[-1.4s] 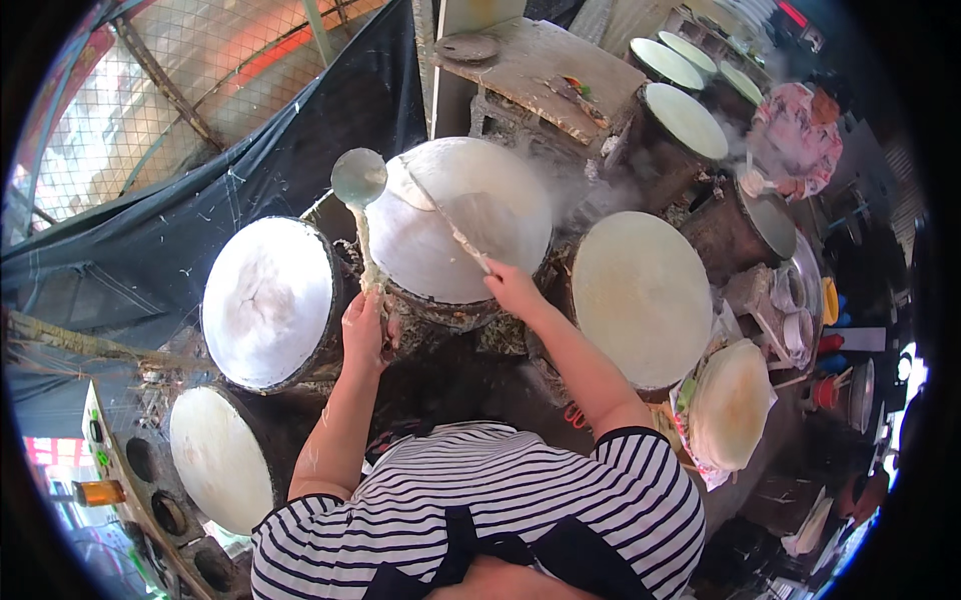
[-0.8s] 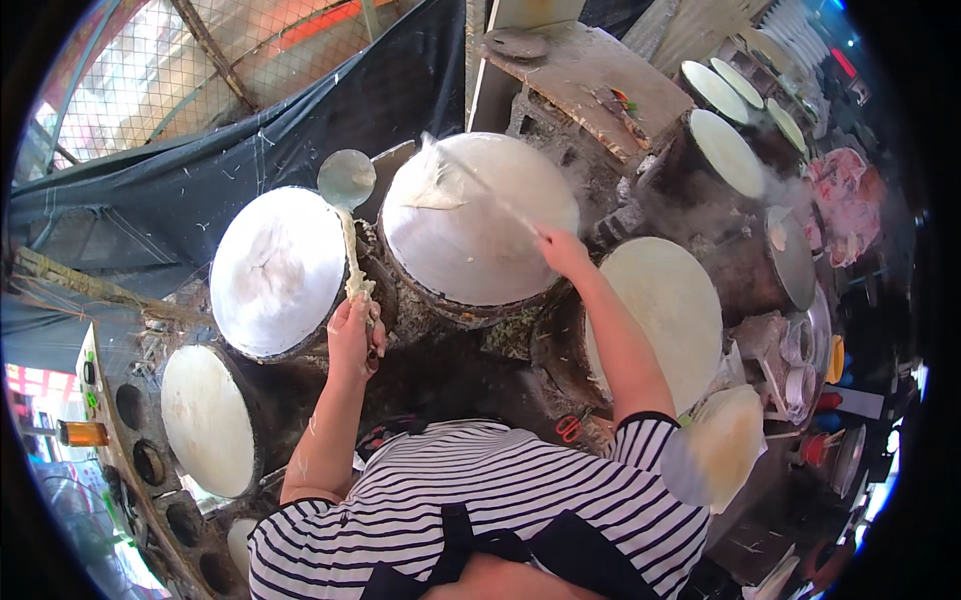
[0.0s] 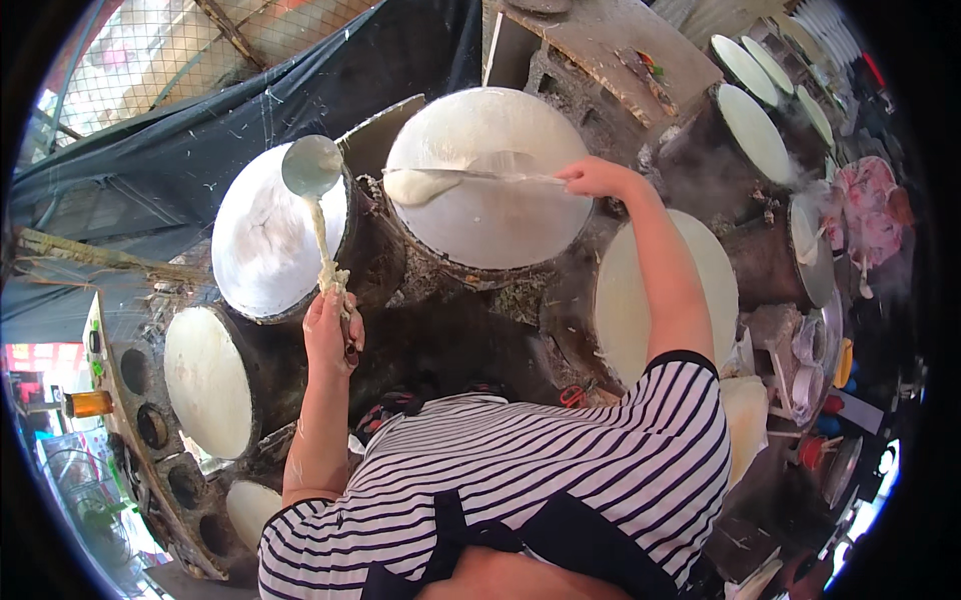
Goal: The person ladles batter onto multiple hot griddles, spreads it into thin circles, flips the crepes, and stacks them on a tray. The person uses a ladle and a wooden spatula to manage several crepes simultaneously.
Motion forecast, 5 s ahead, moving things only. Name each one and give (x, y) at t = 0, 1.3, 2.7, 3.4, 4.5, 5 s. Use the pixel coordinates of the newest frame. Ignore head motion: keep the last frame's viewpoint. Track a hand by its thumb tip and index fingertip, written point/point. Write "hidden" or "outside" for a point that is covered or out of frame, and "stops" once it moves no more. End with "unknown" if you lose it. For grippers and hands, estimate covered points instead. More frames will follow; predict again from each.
metal ladle: (318, 219) (332, 214) (394, 237) (368, 213) (386, 203) (401, 212)
long flat spatula with wooden handle: (488, 177) (426, 260) (483, 278) (544, 252) (566, 243) (572, 243)
left hand: (333, 290)/(346, 299) (324, 277)/(332, 291) (389, 306)/(399, 316) (360, 283)/(368, 299) (366, 274)/(373, 289) (381, 275)/(387, 290)
right hand: (571, 192)/(557, 184) (418, 299)/(404, 308) (496, 317)/(487, 338) (546, 300)/(552, 302) (548, 271)/(568, 250) (547, 292)/(565, 264)

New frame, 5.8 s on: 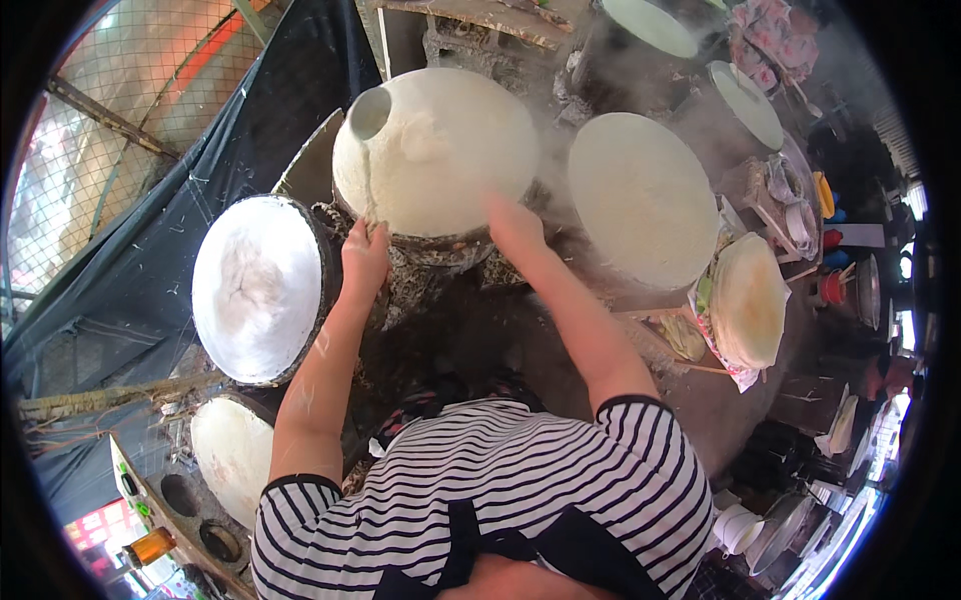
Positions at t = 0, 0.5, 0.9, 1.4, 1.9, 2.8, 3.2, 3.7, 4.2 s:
metal ladle: (366, 162) (386, 192) (357, 168) (305, 223) (303, 575) outside outside outside outside
long flat spatula with wooden handle: (460, 196) (414, 210) (476, 203) (506, 140) (494, 192) (381, 120) outside outside outside
thin round crepe with brown spots: (231, 456) (231, 456) (231, 456) (231, 456) (231, 456) (231, 456) (231, 456) (231, 456) (256, 465)
left hand: (386, 228)/(381, 230) (402, 233)/(411, 244) (321, 219)/(325, 235) (290, 335)/(314, 344) outside outside outside outside outside
right hand: (494, 210)/(491, 187) (416, 258)/(408, 240) (515, 251)/(514, 226) (534, 187)/(527, 165) (547, 234)/(539, 208) (426, 164)/(420, 144) outside (349, 568)/(348, 557) (290, 529)/(278, 519)

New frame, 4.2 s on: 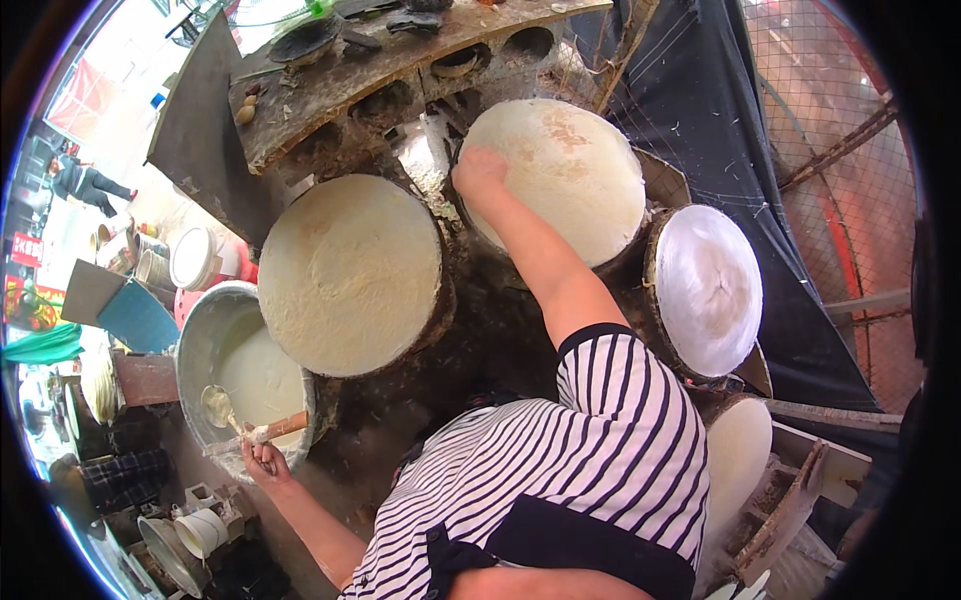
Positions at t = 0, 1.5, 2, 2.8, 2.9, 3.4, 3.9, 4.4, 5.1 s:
metal ladle: (233, 423) (232, 392) (233, 414) (277, 503) (274, 501) (251, 424) (260, 422) (273, 399) (180, 441)
long flat spatula with wooden handle: (255, 436) (247, 407) (243, 422) (287, 503) (283, 502) (264, 443) (278, 428) (293, 392) (200, 411)
thin round crepe with brown spots: (553, 180) (698, 283) (532, 582) outside outside outside hidden hidden hidden
left hand: (242, 441)/(245, 436) (233, 407)/(240, 399) (236, 433)/(236, 423) (273, 509)/(276, 497) (272, 508)/(276, 495) (247, 433)/(251, 435) (268, 436)/(277, 435) (294, 412)/(298, 417) (197, 466)/(206, 474)
right hand: (460, 170)/(475, 161) (720, 325)/(725, 312) outside/(584, 589) outside outside (440, 578)/(453, 576) (300, 450)/(302, 454) (317, 406)/(324, 403) (255, 418)/(248, 408)

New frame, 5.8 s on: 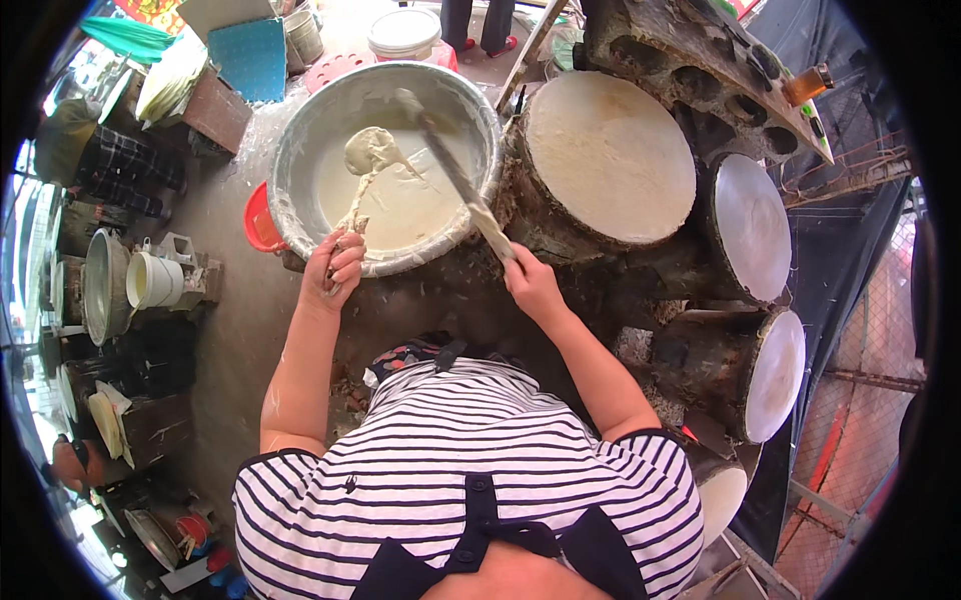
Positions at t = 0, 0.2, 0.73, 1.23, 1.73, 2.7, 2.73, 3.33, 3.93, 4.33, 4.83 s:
metal ladle: (360, 190) (339, 181) (354, 211) (368, 201) (383, 193) (399, 191) (399, 191) (372, 198) (377, 203) stops
long flat spatula with wooden handle: (466, 192) (455, 247) (406, 216) (402, 215) (378, 237) (371, 226) (370, 226) (358, 239) (382, 246) (393, 251) (392, 246)
left hand: (340, 228)/(339, 243) (318, 225)/(319, 243) (336, 237)/(337, 247) (350, 229)/(367, 229) (362, 219)/(376, 216) (363, 214)/(383, 210) (363, 213)/(383, 209) (347, 226)/(362, 222) (368, 229)/(369, 233) (376, 235)/(378, 238) (374, 234)/(380, 233)
right hand: (509, 261)/(504, 248) (496, 301)/(489, 305) (452, 279)/(455, 264) (441, 282)/(443, 271) (515, 269)/(504, 270) (532, 253)/(525, 252) (532, 252)/(524, 251) (547, 263)/(534, 262) (682, 215)/(690, 211) (683, 207)/(686, 206) (683, 210)/(681, 211)

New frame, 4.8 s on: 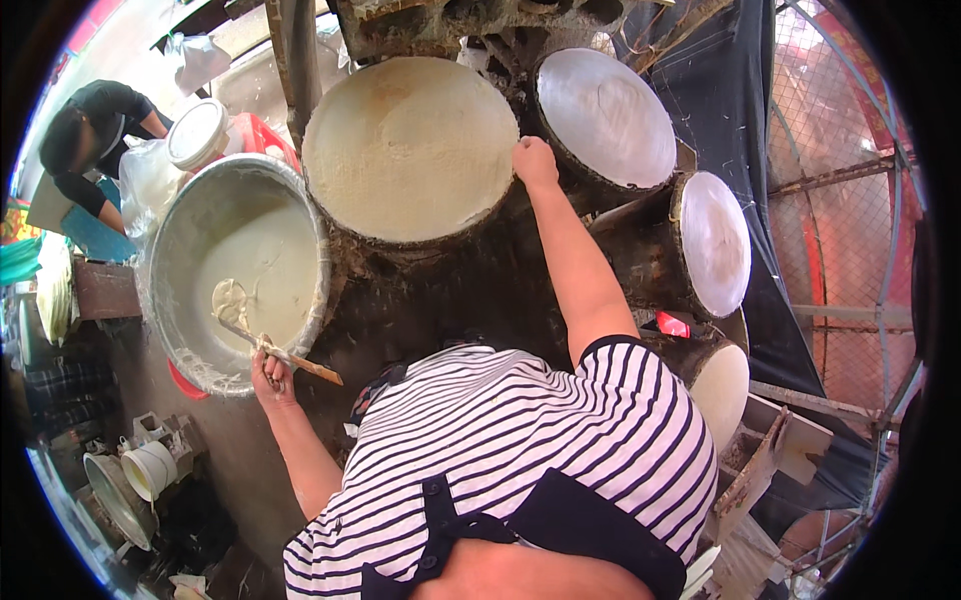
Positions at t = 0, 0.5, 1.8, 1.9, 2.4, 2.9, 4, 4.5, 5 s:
metal ladle: (246, 330) (245, 330) (245, 339) (246, 339) (242, 323) (250, 317) (249, 340) (236, 352) (236, 343)
long flat spatula with wooden handle: (278, 352) (276, 354) (283, 361) (284, 361) (270, 353) (257, 329) (255, 345) (257, 385) (259, 374)
thin round pale crepe: (410, 148) (412, 149) (396, 131) (401, 133) (468, 232) (568, 568) outside outside hidden
left hand: (258, 352)/(261, 348) (259, 353)/(263, 345) (263, 359)/(266, 354) (263, 358)/(265, 355) (250, 350)/(256, 341) (240, 320)/(233, 328) (246, 344)/(238, 350) (244, 369)/(245, 372) (249, 370)/(258, 368)
right hand: (518, 149)/(519, 148) (510, 142)/(514, 148) (491, 89)/(490, 90) (501, 90)/(497, 90) (572, 246)/(567, 242) (580, 587)/(584, 576) (415, 588)/(417, 588) (435, 526)/(443, 519) (284, 396)/(283, 398)

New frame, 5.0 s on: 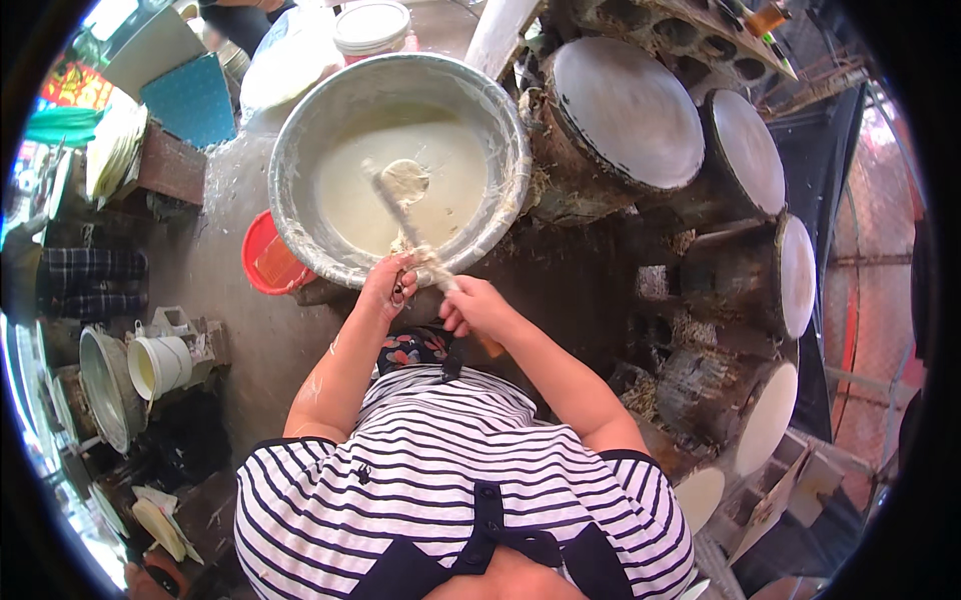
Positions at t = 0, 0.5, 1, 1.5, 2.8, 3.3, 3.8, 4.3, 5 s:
metal ladle: (402, 219) (365, 197) (360, 229) (364, 174) (339, 161) (550, 121) (830, 273) (835, 306) (808, 307)
long flat spatula with wooden handle: (426, 258) (453, 228) (450, 215) (489, 106) (480, 159) (671, 207) (774, 341) (785, 351) (778, 337)
left hand: (407, 254)/(418, 255) (348, 248)/(365, 249) (368, 254)/(372, 258) (356, 211)/(368, 220) (307, 217)/(322, 230) (490, 150)/(501, 165) (823, 255)/(821, 265) (827, 299)/(824, 299) (789, 292)/(797, 289)
right hand: (453, 290)/(445, 293) (502, 238)/(502, 247) (512, 225)/(509, 218) (555, 194)/(546, 171) (486, 203)/(486, 189) (660, 284)/(653, 284) (764, 348)/(761, 347) (770, 355)/(769, 352) (765, 338)/(764, 336)

